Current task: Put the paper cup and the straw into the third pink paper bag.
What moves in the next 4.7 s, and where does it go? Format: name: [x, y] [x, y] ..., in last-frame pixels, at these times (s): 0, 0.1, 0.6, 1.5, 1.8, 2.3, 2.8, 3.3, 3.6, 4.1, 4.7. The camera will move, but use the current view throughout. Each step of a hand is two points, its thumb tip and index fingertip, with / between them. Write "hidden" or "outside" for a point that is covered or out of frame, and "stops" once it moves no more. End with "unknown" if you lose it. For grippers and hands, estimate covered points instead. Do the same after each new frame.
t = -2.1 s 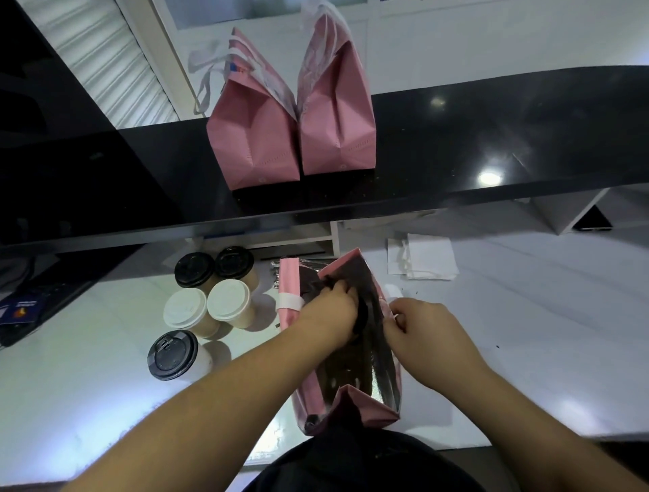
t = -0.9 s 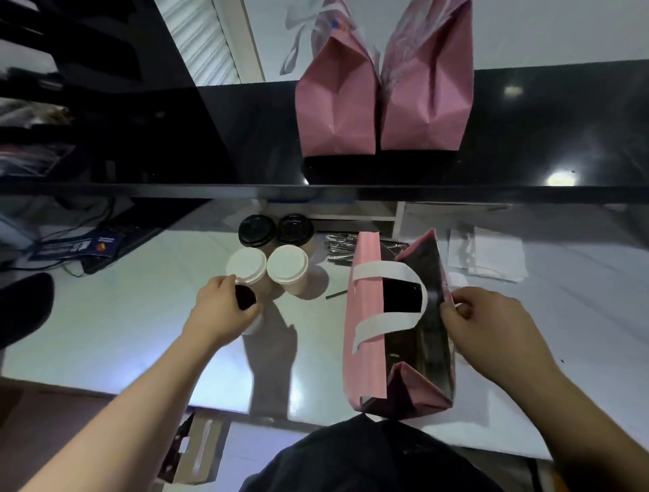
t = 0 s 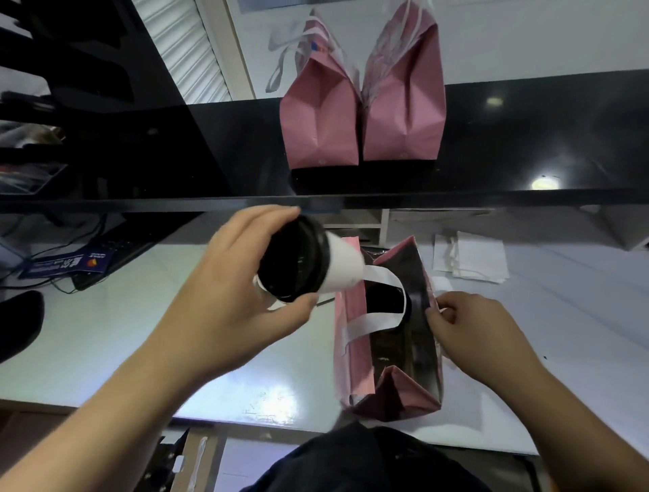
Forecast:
pink paper bag with white handles: [388, 333] [393, 341] [399, 337] [391, 334] [389, 333] [394, 328] [417, 326] [420, 323] [422, 322] stops
white paper cup with black lid: [309, 260] [367, 264] [410, 339] [402, 360] [402, 360] [414, 346] stops
wrapped straws: hidden hidden hidden hidden hidden hidden [348, 270] [348, 270] [357, 255] stops
left hand: [312, 298]/[300, 214] [371, 301]/[360, 211] [400, 360]/[418, 308] [389, 361]/[418, 327] [385, 351]/[417, 333] [416, 300]/[427, 284] [338, 298]/[340, 292] [337, 283]/[347, 273] [349, 272]/[356, 268] [343, 277]/[345, 273] [335, 280]/[343, 280]
right hand: [430, 304]/[438, 329] [430, 305]/[435, 325] [447, 311]/[461, 337] [450, 314]/[465, 336] [449, 311]/[459, 332] [460, 309]/[460, 325] [489, 309]/[489, 335] [498, 315]/[494, 338] [500, 318]/[497, 338] [497, 314]/[495, 336] [492, 308]/[490, 331]

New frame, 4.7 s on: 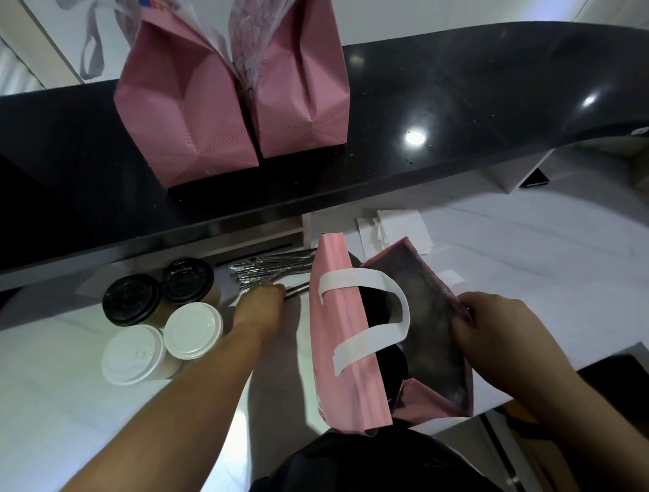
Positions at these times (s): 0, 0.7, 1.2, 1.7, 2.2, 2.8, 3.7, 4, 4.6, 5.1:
pink paper bag with white handles: [387, 337] [384, 339] [393, 347] [403, 354] [402, 358] [387, 358] [367, 366] [360, 349] [353, 327] [351, 328]
wrapped straws: [295, 289] [295, 326] outside [592, 411] hidden hidden hidden hidden hidden hidden
left hand: [267, 305]/[276, 299] [275, 317]/[281, 326] [382, 342]/[405, 351] [410, 320]/[409, 327] [369, 336]/[347, 327] [358, 412]/[329, 404] [281, 291]/[292, 292] [281, 284]/[292, 283] [280, 277]/[286, 276] [273, 280]/[282, 277]
right hand: [454, 307]/[459, 331] [434, 306]/[441, 327] [440, 304]/[462, 332] [442, 309]/[456, 331] [429, 300]/[441, 282] [409, 255]/[398, 249] [438, 294]/[435, 323] [413, 250]/[410, 247] [408, 228]/[411, 244] [417, 236]/[417, 243]

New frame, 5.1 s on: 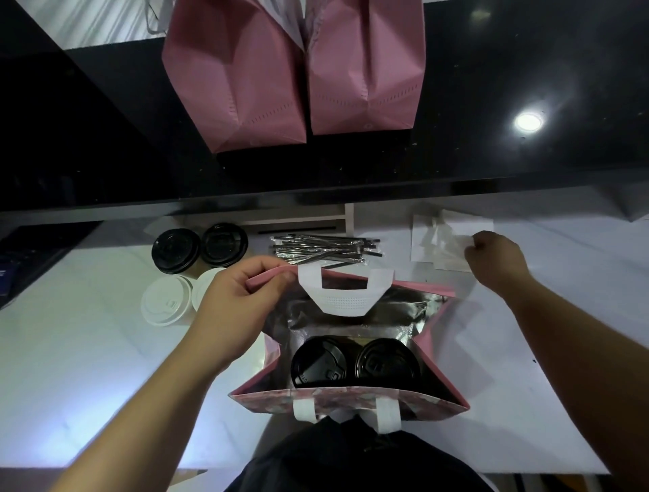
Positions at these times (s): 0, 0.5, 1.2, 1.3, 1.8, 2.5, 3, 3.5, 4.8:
pink paper bag with white handles: [352, 347] [351, 347] [347, 364] [348, 370] [341, 387] [330, 391] [336, 402] [345, 405] [350, 389]
white paper napkin: [464, 236] [464, 235] [511, 260] [507, 291] [353, 369] [331, 362] [352, 381] [352, 381] hidden
left hand: [287, 272]/[295, 272] [286, 272]/[295, 271] [287, 271]/[295, 275] [286, 273]/[296, 278] [295, 269]/[301, 278] [293, 277]/[302, 281] [291, 302]/[296, 302] [233, 384]/[232, 346] [273, 357]/[276, 333]
right hand: [478, 251]/[477, 259] [459, 250]/[461, 257] [536, 243]/[531, 254] [542, 268]/[523, 253] [340, 338]/[337, 336] [355, 374]/[351, 378] [394, 398]/[371, 383] [431, 457]/[432, 375] [421, 367]/[431, 332]

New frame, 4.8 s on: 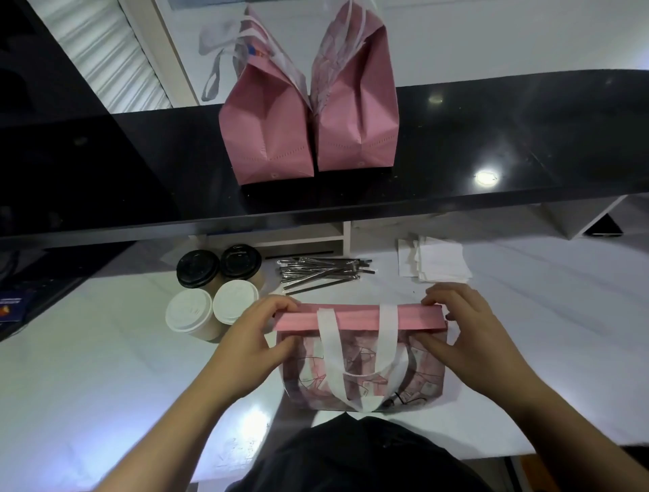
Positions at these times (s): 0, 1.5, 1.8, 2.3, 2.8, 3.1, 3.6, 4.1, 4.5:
pink paper bag with white handles: [362, 355] [368, 358] [366, 361] [370, 360] [366, 357] [362, 358] [398, 350] [546, 172] [520, 81]
left hand: [295, 336]/[299, 312] [322, 332]/[342, 316] [363, 331]/[370, 322] [350, 334]/[336, 334] [295, 322]/[307, 314] [299, 322]/[305, 312] [316, 280]/[323, 264] [426, 198]/[430, 175] [492, 124]/[469, 87]
right hand: [417, 336]/[422, 305] [396, 318]/[388, 322] [371, 324]/[369, 320] [416, 330]/[416, 328] [438, 336]/[432, 330] [406, 371]/[394, 320] [446, 312]/[432, 315] [620, 64]/[630, 106] outside/[568, 4]

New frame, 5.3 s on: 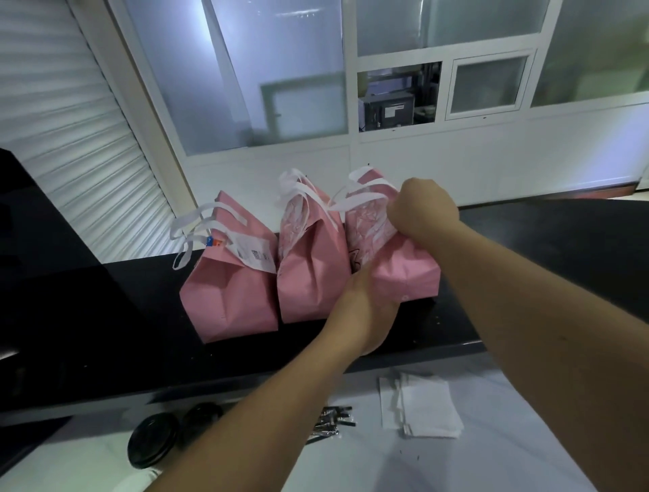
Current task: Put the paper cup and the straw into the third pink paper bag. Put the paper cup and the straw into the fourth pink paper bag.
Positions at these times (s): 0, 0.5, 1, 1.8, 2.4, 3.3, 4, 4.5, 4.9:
left hand: [393, 291]/[390, 243] [415, 323]/[387, 281] [606, 475]/[566, 395] unknown
right hand: [396, 199]/[407, 209] [438, 261]/[444, 255] outside unknown

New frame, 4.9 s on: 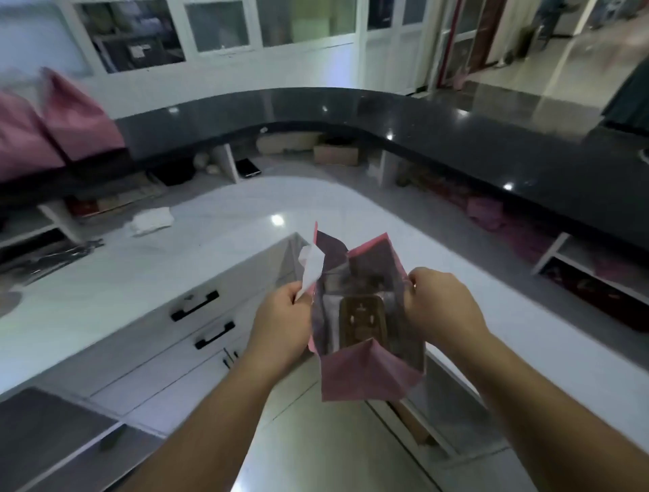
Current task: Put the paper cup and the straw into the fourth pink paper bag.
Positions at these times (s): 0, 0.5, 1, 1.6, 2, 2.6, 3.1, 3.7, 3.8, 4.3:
pink paper bag with white handles: [365, 317] [222, 306] [119, 290] [97, 292] [106, 292] [116, 300] [114, 302] [113, 305] [115, 303] [109, 303]
paper cup with white lid: outside outside outside outside outside outside outside outside [11, 238] [61, 258]
left hand: [311, 277]/[327, 305] [111, 278]/[125, 296] outside/[7, 270] outside outside outside outside outside outside/[3, 203] [47, 263]/[52, 240]
right hand: [406, 283]/[411, 295] [207, 249]/[210, 255] [91, 219]/[104, 229] [33, 223]/[43, 234] [25, 222]/[40, 233] [28, 224]/[41, 236] [34, 225]/[42, 234] [39, 226]/[37, 232] [41, 224]/[40, 229] [45, 220]/[53, 230]

